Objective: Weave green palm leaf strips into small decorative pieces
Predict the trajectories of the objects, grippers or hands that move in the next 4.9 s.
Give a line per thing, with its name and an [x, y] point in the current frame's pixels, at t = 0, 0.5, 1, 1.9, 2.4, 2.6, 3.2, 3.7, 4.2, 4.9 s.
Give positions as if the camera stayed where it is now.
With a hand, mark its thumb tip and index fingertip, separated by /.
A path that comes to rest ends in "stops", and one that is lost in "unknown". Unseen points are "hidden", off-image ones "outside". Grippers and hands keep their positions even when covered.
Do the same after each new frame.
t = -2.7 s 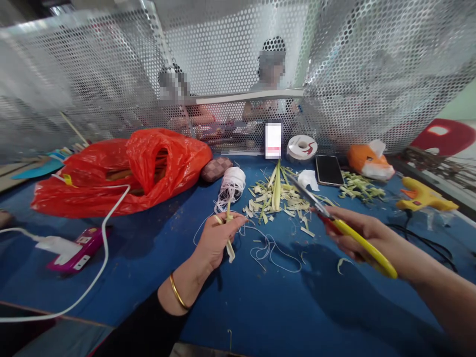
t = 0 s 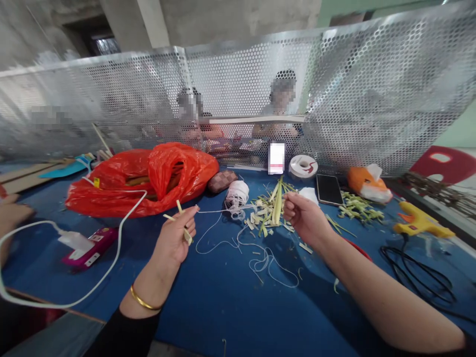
scissors with red and yellow handles: [357, 250] [357, 250] [357, 250] [357, 250] [357, 250] [357, 250] [334, 234] [400, 307] [366, 288] hidden
woven palm leaf piece: [182, 220] [181, 223] [261, 216] [246, 220] [234, 224] [241, 230] [240, 231] [239, 230] [241, 232] [233, 229]
thin white string: [231, 209] [217, 227] [280, 210] [270, 208] [265, 221] [275, 226] [276, 238] [276, 234] [277, 236] [267, 236]
left hand: [204, 206]/[193, 215] [199, 214]/[197, 211] [281, 210]/[280, 207] [265, 210]/[262, 218] [251, 220]/[247, 228] [257, 228]/[253, 235] [257, 228]/[254, 235] [258, 227]/[256, 233] [259, 229]/[256, 235] [254, 224]/[251, 231]
right hand: [286, 194]/[288, 199] [298, 186]/[301, 190] [283, 194]/[283, 198] [286, 194]/[288, 195] [288, 198]/[291, 204] [301, 218]/[305, 223] [342, 249]/[338, 230] [405, 289]/[399, 337] [349, 271]/[346, 292] unknown

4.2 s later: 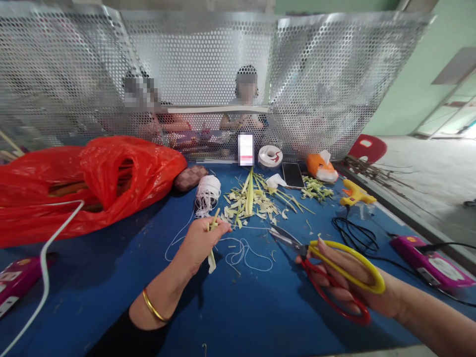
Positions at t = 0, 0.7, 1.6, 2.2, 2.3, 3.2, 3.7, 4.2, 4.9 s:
scissors with red and yellow handles: [324, 261] hidden [326, 241] [326, 241] [310, 239] [270, 246] [244, 251] [267, 231] [288, 214]
woven palm leaf piece: [213, 231] [204, 230] [201, 272] [198, 282] [194, 281] [185, 286] [180, 286] [231, 246] [237, 244]
thin white string: [249, 228] [240, 230] [230, 247] [226, 268] [222, 268] [216, 268] [213, 267] [188, 244] [188, 244]
left hand: [231, 224]/[230, 232] [226, 221]/[224, 229] [220, 243]/[222, 249] [220, 255]/[219, 264] [215, 255]/[215, 265] [207, 257]/[206, 266] [204, 259]/[202, 269] [251, 221]/[250, 231] [241, 209]/[253, 224]

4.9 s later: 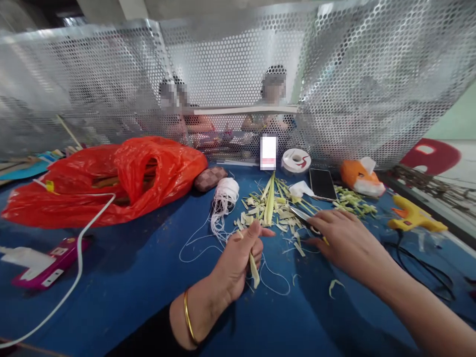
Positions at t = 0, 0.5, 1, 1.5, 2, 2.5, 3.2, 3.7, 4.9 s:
scissors with red and yellow handles: [316, 230] [335, 235] stops
woven palm leaf piece: [253, 258] [270, 264] [268, 251] [274, 251] [273, 246] [272, 244] [270, 245] [275, 248] [269, 251]
left hand: [261, 220]/[273, 236] [273, 230]/[284, 258] [270, 228]/[276, 253] [283, 249]/[277, 255] [278, 242]/[273, 241] [279, 242]/[269, 242] [278, 243]/[271, 244] [290, 250]/[279, 248] [277, 247]/[274, 246]
right hand: [311, 233]/[309, 232] [275, 253]/[272, 249] [277, 250]/[284, 250] [282, 253]/[288, 242] [281, 248]/[284, 240] [278, 246]/[280, 248] [279, 248]/[274, 247] [281, 244]/[272, 248] [282, 250]/[270, 247]

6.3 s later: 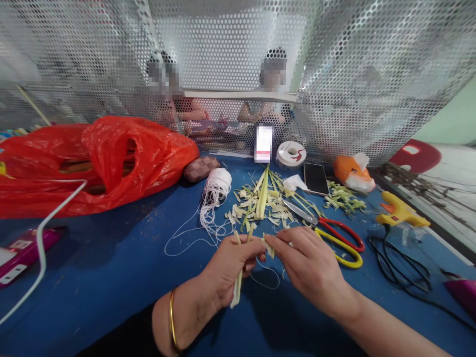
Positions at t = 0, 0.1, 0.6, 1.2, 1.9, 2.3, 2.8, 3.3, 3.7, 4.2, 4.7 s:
woven palm leaf piece: [262, 244] [264, 243] [268, 241] [266, 241] [266, 242] [255, 244] [262, 245] [273, 235] [274, 236] [273, 240] [275, 243]
left hand: [268, 248]/[264, 256] [272, 245]/[269, 254] [271, 241]/[267, 253] [275, 240]/[275, 250] [270, 238]/[271, 255] [267, 234]/[264, 252] [253, 221]/[265, 219] [272, 238]/[279, 233] [276, 237]/[270, 242] [275, 242]/[275, 241] [279, 248]/[278, 245]
right hand: [280, 244]/[265, 241] [282, 243]/[267, 243] [276, 241]/[268, 242] [279, 239]/[269, 241] [277, 239]/[268, 242] [279, 248]/[267, 238] [269, 245]/[267, 253] [277, 234]/[275, 240] [278, 238]/[276, 243] [280, 240]/[265, 239] [283, 243]/[276, 249]

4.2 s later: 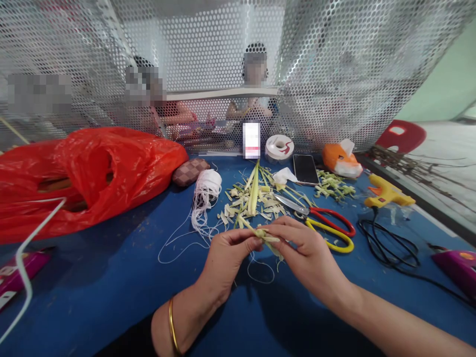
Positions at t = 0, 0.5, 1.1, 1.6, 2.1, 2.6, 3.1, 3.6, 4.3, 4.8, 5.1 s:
woven palm leaf piece: [262, 236] [264, 239] [262, 242] [266, 243] [262, 241] [263, 247] [265, 253] [264, 245] stops
left hand: [264, 238]/[265, 237] [268, 244]/[268, 240] [269, 244]/[266, 245] [274, 247]/[273, 245] [267, 242]/[265, 243] [269, 247]/[266, 249] [271, 253]/[267, 256] [269, 243]/[264, 245] [272, 248]/[272, 248] [265, 238]/[263, 240] [272, 250]/[260, 240]
right hand: [268, 235]/[254, 236] [272, 238]/[266, 245] [267, 237]/[267, 248] [267, 237]/[273, 243] [265, 237]/[269, 240] [268, 239]/[265, 245] [266, 243]/[272, 249] [278, 215]/[277, 218] [266, 235]/[271, 245] [264, 234]/[268, 243] [261, 236]/[266, 246]

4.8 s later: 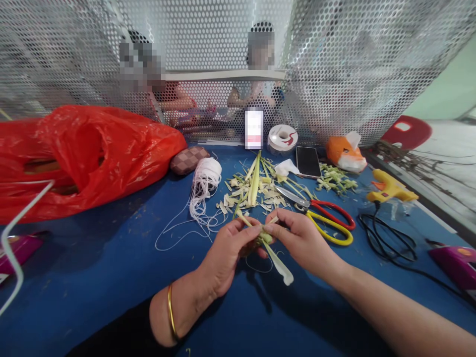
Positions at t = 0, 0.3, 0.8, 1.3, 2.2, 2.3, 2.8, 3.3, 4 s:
woven palm leaf piece: [264, 236] [261, 236] [261, 240] [262, 239] [260, 232] [260, 231] [261, 232] [263, 225] [258, 240]
left hand: [265, 229]/[263, 230] [272, 241]/[259, 230] [266, 239]/[257, 232] [266, 231]/[264, 231] [263, 230]/[257, 229] [262, 230]/[256, 228] [267, 235]/[262, 228] [246, 209]/[255, 226] [263, 242]/[259, 251]
right hand: [263, 225]/[268, 234] [261, 227]/[265, 236] [260, 228]/[265, 239] [262, 225]/[267, 235] [266, 223]/[266, 227] [267, 222]/[264, 220] [265, 228]/[268, 236] [283, 246]/[270, 241] [272, 261]/[261, 263]

